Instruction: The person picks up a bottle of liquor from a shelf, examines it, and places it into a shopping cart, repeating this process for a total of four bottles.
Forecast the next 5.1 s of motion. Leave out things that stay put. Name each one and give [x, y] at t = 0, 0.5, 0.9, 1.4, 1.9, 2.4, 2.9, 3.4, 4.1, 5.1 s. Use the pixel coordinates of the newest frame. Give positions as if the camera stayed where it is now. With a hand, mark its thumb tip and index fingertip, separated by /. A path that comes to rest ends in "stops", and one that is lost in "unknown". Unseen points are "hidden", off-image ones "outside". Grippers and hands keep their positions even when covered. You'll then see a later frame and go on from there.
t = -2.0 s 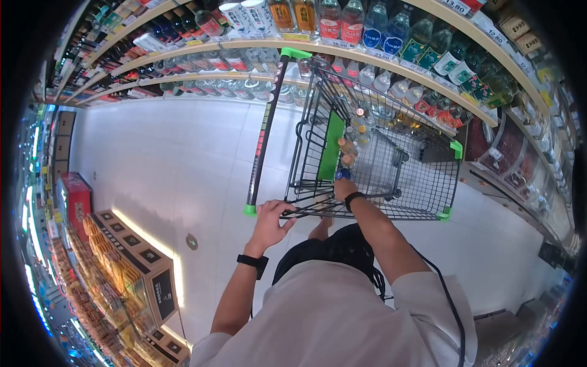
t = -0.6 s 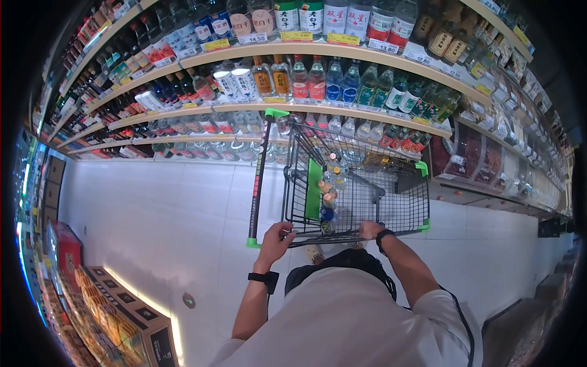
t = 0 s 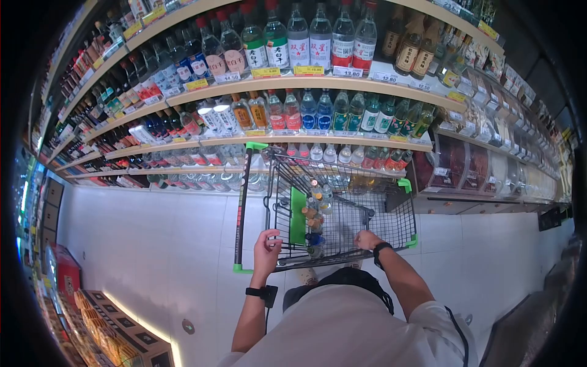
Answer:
clear liquor bottle with red cap and red-white label: [365, 41] [365, 41] [365, 41] [365, 41] [366, 41] [397, 30] [395, 68] [378, 82] [379, 78] [364, 93]
left hand: [280, 242]/[277, 233] [305, 217]/[302, 211] [339, 195]/[334, 190] [335, 192]/[329, 187] [311, 195]/[305, 190] [315, 160]/[318, 152] [398, 115]/[385, 91] [350, 102]/[406, 107] [364, 106]/[381, 98] [346, 116]/[378, 113]
right hand: [356, 243]/[356, 242] [390, 180]/[388, 180] [412, 109]/[410, 101] [379, 37]/[385, 26] [365, 22]/[372, 17] [398, 14]/[403, 2] [418, 17]/[411, 19] [406, 13]/[385, 13] [396, 14]/[376, 15] [382, 34]/[371, 30]

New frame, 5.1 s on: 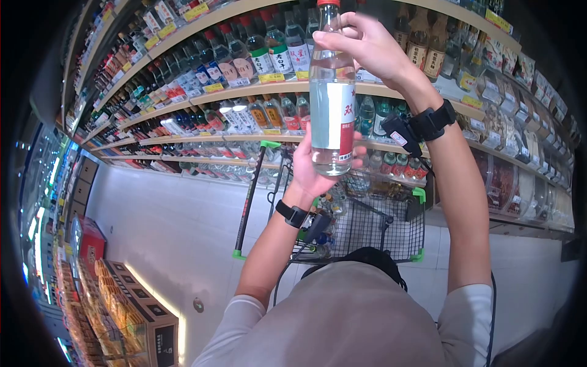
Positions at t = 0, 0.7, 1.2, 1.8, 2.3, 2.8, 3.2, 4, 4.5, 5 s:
clear liquor bottle with red cap and red-white label: [332, 99] [336, 109] [366, 147] [368, 218] [347, 226] [335, 224] stops
left hand: [308, 123]/[347, 119] [307, 132]/[350, 131] [318, 164]/[337, 162] [285, 222]/[291, 222] [271, 224]/[275, 227] [262, 228]/[265, 229] [269, 227]/[272, 228] [301, 208]/[305, 209] [312, 245]/[310, 243] [309, 269]/[310, 264]
right hand: [316, 40]/[322, 35] [334, 43]/[332, 44] [363, 116]/[363, 99] [366, 210]/[370, 202] [349, 217]/[353, 214] [340, 214]/[342, 213] [337, 214]/[337, 213] [371, 229]/[372, 227] [417, 242]/[418, 239] [411, 251]/[412, 248]

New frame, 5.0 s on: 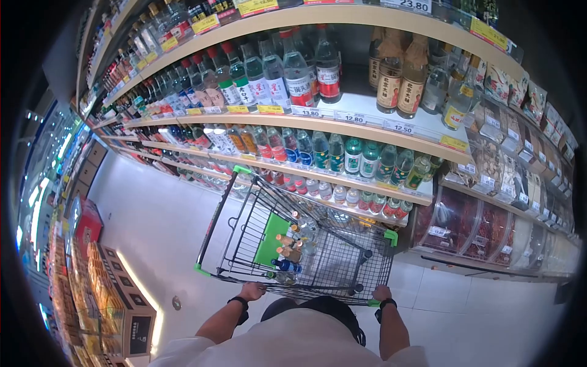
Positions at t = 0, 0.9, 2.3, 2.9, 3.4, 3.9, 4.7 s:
shopping cart with green trim: [307, 246] [292, 243] [264, 227] [267, 232] stops
clear liquor bottle with red cap and red-white label: [297, 75] [297, 75] [297, 75] [297, 75] [298, 78] [293, 74] [207, 153]
left hand: [263, 293]/[266, 289] [231, 285]/[242, 285] [215, 267]/[221, 266] [226, 237]/[227, 235] [243, 233]/[245, 231] [241, 226]/[243, 223] [182, 182]/[201, 176]
right hand: [373, 294]/[375, 290] [363, 299]/[377, 296] [305, 184]/[308, 183] [285, 62]/[303, 47] [284, 56]/[302, 48] [280, 61]/[294, 44] [179, 123]/[188, 120]

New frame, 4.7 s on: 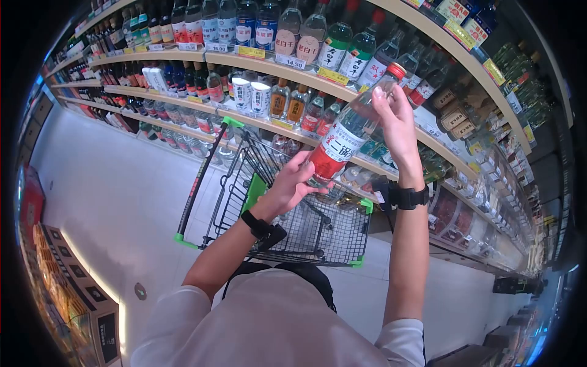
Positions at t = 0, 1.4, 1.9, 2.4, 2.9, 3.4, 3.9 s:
clear liquor bottle with red cap and red-white label: [350, 130] [301, 148] [302, 129] [297, 144] [307, 151] [307, 185] [306, 216]
left hand: [314, 161]/[324, 154] [257, 177]/[304, 180] [247, 170]/[269, 146] [255, 155]/[304, 182] [265, 169]/[297, 175] [257, 199]/[267, 197] [240, 211]/[244, 214]
right hand: [378, 89]/[370, 86] [307, 58]/[298, 42] [307, 54]/[319, 44] [309, 69]/[306, 49] [328, 84]/[326, 85] [316, 168]/[325, 165] [310, 213]/[316, 209]

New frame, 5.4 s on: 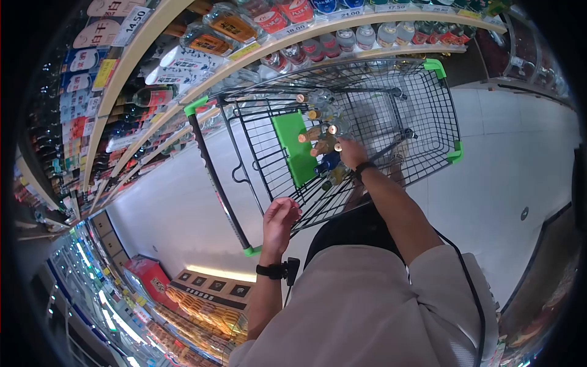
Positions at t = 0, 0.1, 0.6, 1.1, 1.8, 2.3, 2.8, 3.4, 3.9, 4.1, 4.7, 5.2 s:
left hand: [286, 202]/[291, 202] [288, 202]/[294, 202] [284, 198]/[290, 199] [291, 185]/[296, 182] [334, 178]/[340, 179] [334, 205]/[338, 202] [312, 223]/[318, 219] [293, 231]/[297, 229] [282, 224]/[288, 204] [267, 229]/[268, 152] outside/[65, 138] outside/[111, 199]
right hand: [343, 150]/[338, 141] [343, 151]/[338, 141] [356, 161]/[354, 139] [400, 122]/[403, 122] unknown

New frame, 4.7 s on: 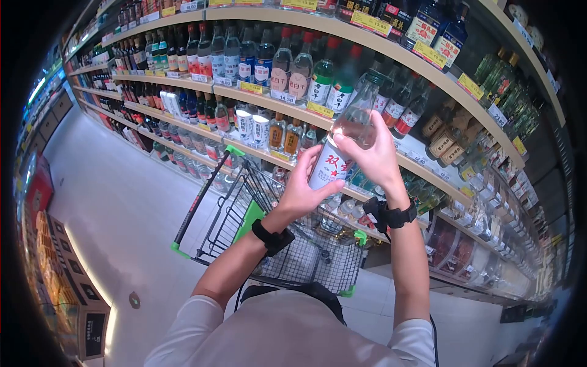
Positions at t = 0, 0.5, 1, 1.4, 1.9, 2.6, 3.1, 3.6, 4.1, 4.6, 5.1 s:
clear liquor bottle with dark cap and white-blue label: [342, 142] [323, 150] [295, 153] [271, 161] [273, 156] [267, 166] [275, 191] [281, 244] [279, 263] [270, 267] [269, 262]
left hand: [342, 184]/[325, 148] [307, 169]/[318, 154] [267, 159]/[287, 151] [246, 160]/[280, 169] [241, 165]/[264, 161] [237, 175]/[265, 180] [249, 205]/[264, 206] [217, 224]/[221, 226] [214, 227]/[215, 230] [215, 236]/[218, 236] [217, 236]/[220, 238]
right hand: [338, 137]/[352, 117] [335, 107]/[328, 103] [285, 109]/[298, 100] [272, 102]/[270, 98] [258, 102]/[282, 99] [268, 104]/[274, 111] [270, 147]/[273, 148] [278, 240]/[280, 236] [277, 263]/[277, 256] [271, 264]/[274, 260] [268, 261]/[271, 254]

